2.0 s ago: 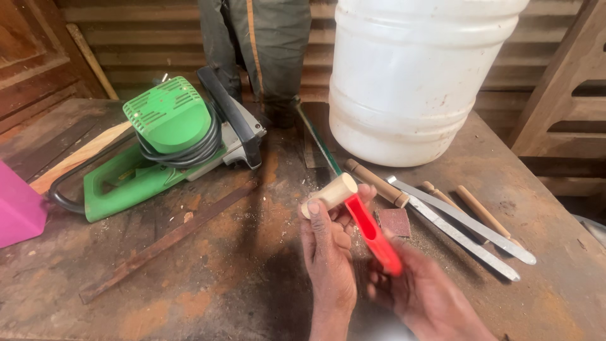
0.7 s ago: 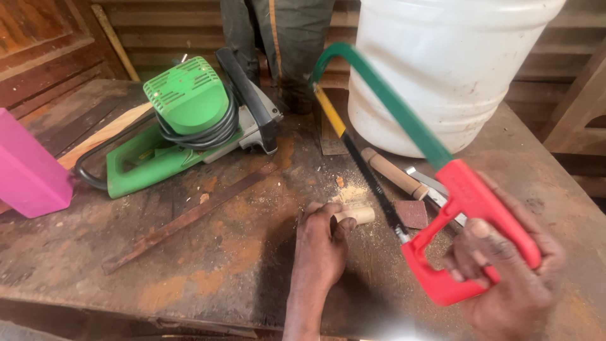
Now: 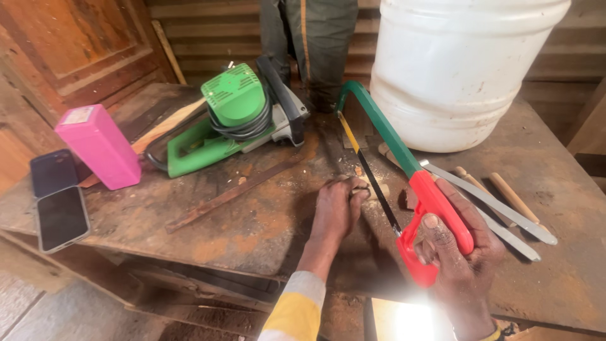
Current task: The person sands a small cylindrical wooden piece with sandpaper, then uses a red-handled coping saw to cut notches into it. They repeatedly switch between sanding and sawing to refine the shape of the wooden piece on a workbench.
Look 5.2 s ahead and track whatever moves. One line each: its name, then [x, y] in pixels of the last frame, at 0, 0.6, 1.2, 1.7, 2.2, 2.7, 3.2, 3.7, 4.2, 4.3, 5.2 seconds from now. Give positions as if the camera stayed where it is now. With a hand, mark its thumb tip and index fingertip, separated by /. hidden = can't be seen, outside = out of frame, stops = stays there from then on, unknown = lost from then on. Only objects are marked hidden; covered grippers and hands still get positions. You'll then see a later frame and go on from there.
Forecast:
hacksaw with red handle and green frame: [407, 163] [398, 173] [396, 172] [390, 170] [392, 173] [393, 173] [395, 176] [391, 168] [383, 157] [389, 171] [387, 170]
right hand: [430, 219]/[441, 185] [420, 230]/[433, 192] [423, 225]/[431, 195] [418, 221]/[426, 192] [423, 226]/[433, 196] [422, 224]/[429, 192] [424, 230]/[433, 198] [420, 217]/[428, 188] [412, 201]/[418, 175] [418, 221]/[426, 192] [412, 221]/[420, 193]

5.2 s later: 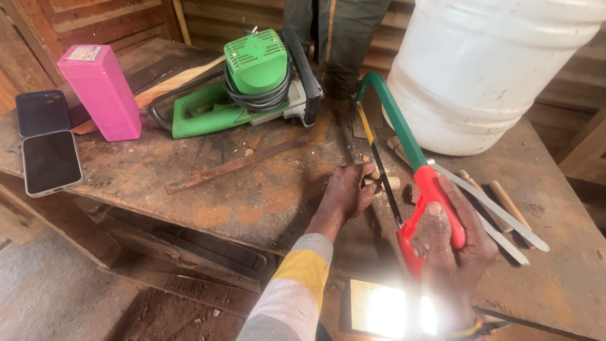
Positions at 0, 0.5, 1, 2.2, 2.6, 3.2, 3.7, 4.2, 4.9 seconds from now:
hacksaw with red handle and green frame: [415, 157] [415, 157] [410, 154] [425, 174] [415, 156] [419, 165] [413, 154] [416, 162] [423, 180]
left hand: [376, 185]/[374, 170] [373, 186]/[372, 170] [373, 187]/[372, 168] [374, 185]/[370, 175] [374, 184]/[370, 171] [374, 186]/[374, 178] [375, 192]/[373, 180] stops
right hand: [433, 210]/[444, 184] [436, 206]/[445, 181] [432, 201]/[440, 175] [450, 227]/[460, 200] [438, 208]/[448, 181] [444, 220]/[454, 188] [435, 199]/[441, 175] [439, 212]/[449, 184] [449, 233]/[458, 201]

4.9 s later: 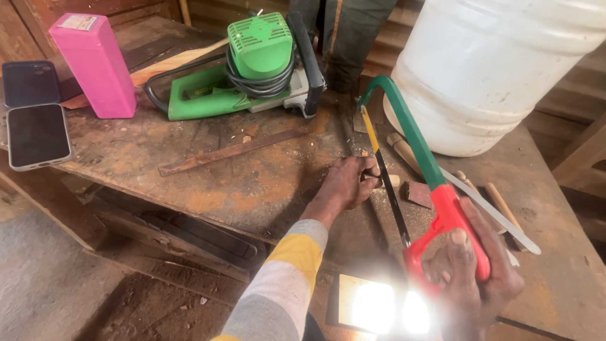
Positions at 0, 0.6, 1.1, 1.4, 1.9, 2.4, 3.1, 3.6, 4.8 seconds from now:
hacksaw with red handle and green frame: [431, 174] [436, 171] [429, 161] [429, 171] [436, 174] [432, 161] [431, 163] [431, 159] [427, 150]
left hand: [376, 181]/[374, 178] [377, 184]/[376, 172] [375, 179]/[373, 160] [373, 179]/[373, 164] [376, 177]/[372, 168] [376, 177]/[372, 163] [374, 178]/[371, 169] [372, 175]/[372, 154] [374, 173]/[373, 151]
right hand: [455, 230]/[465, 199] [457, 228]/[468, 199] [448, 215]/[459, 189] [452, 232]/[465, 202] [458, 235]/[471, 206] [454, 221]/[467, 190] [454, 219]/[465, 190] [451, 213]/[461, 185] [449, 204]/[459, 174]

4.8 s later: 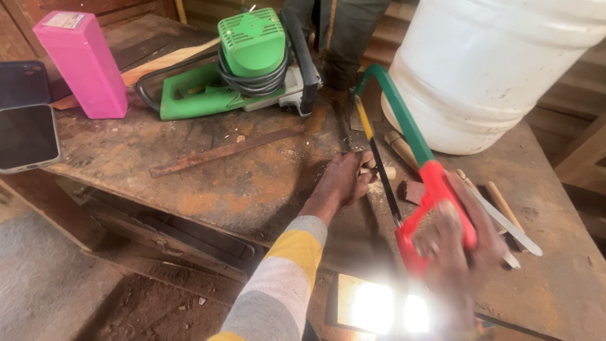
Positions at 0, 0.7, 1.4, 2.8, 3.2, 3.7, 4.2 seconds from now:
hacksaw with red handle and green frame: [421, 152] [423, 164] [418, 145] [414, 138] [424, 151] [426, 153] [417, 141]
right hand: [445, 208]/[454, 176] [447, 221]/[456, 188] [442, 193]/[447, 168] [441, 184]/[445, 158] [448, 202]/[455, 173] [452, 205]/[458, 176] [441, 184]/[444, 162]

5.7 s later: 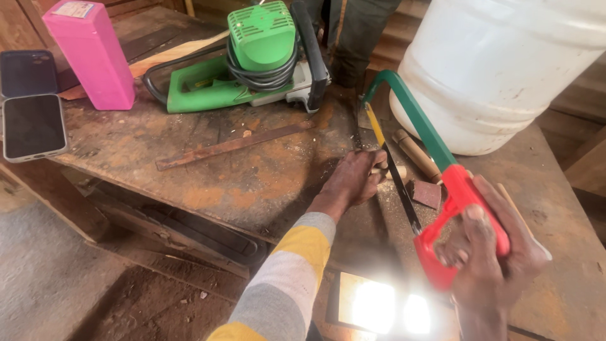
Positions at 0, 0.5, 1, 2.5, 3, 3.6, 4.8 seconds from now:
hacksaw with red handle and green frame: [441, 156] [441, 156] [441, 158] [470, 162] [454, 165] [448, 165] [440, 164]
left hand: [382, 177]/[381, 170] [380, 177]/[382, 159] [379, 178]/[382, 157] [384, 174]/[383, 162] [382, 170]/[382, 167] [379, 168]/[380, 160] [377, 171]/[381, 162]
right hand: [470, 209]/[475, 179] [468, 208]/[474, 180] [468, 211]/[474, 184] [492, 234]/[505, 202] [475, 236]/[489, 204] [463, 231]/[481, 203] [451, 231]/[469, 198]

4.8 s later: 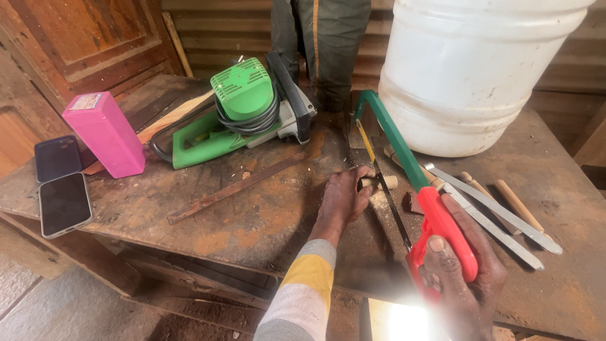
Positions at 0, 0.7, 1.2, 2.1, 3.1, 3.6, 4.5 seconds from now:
hacksaw with red handle and green frame: [416, 177] [424, 179] [428, 180] [417, 175] [403, 160] [402, 156] [415, 177]
right hand: [436, 241]/[452, 204] [448, 243]/[462, 205] [451, 241]/[465, 205] [443, 236]/[454, 201] [428, 214]/[437, 183] [424, 204]/[431, 176] [444, 236]/[454, 201]

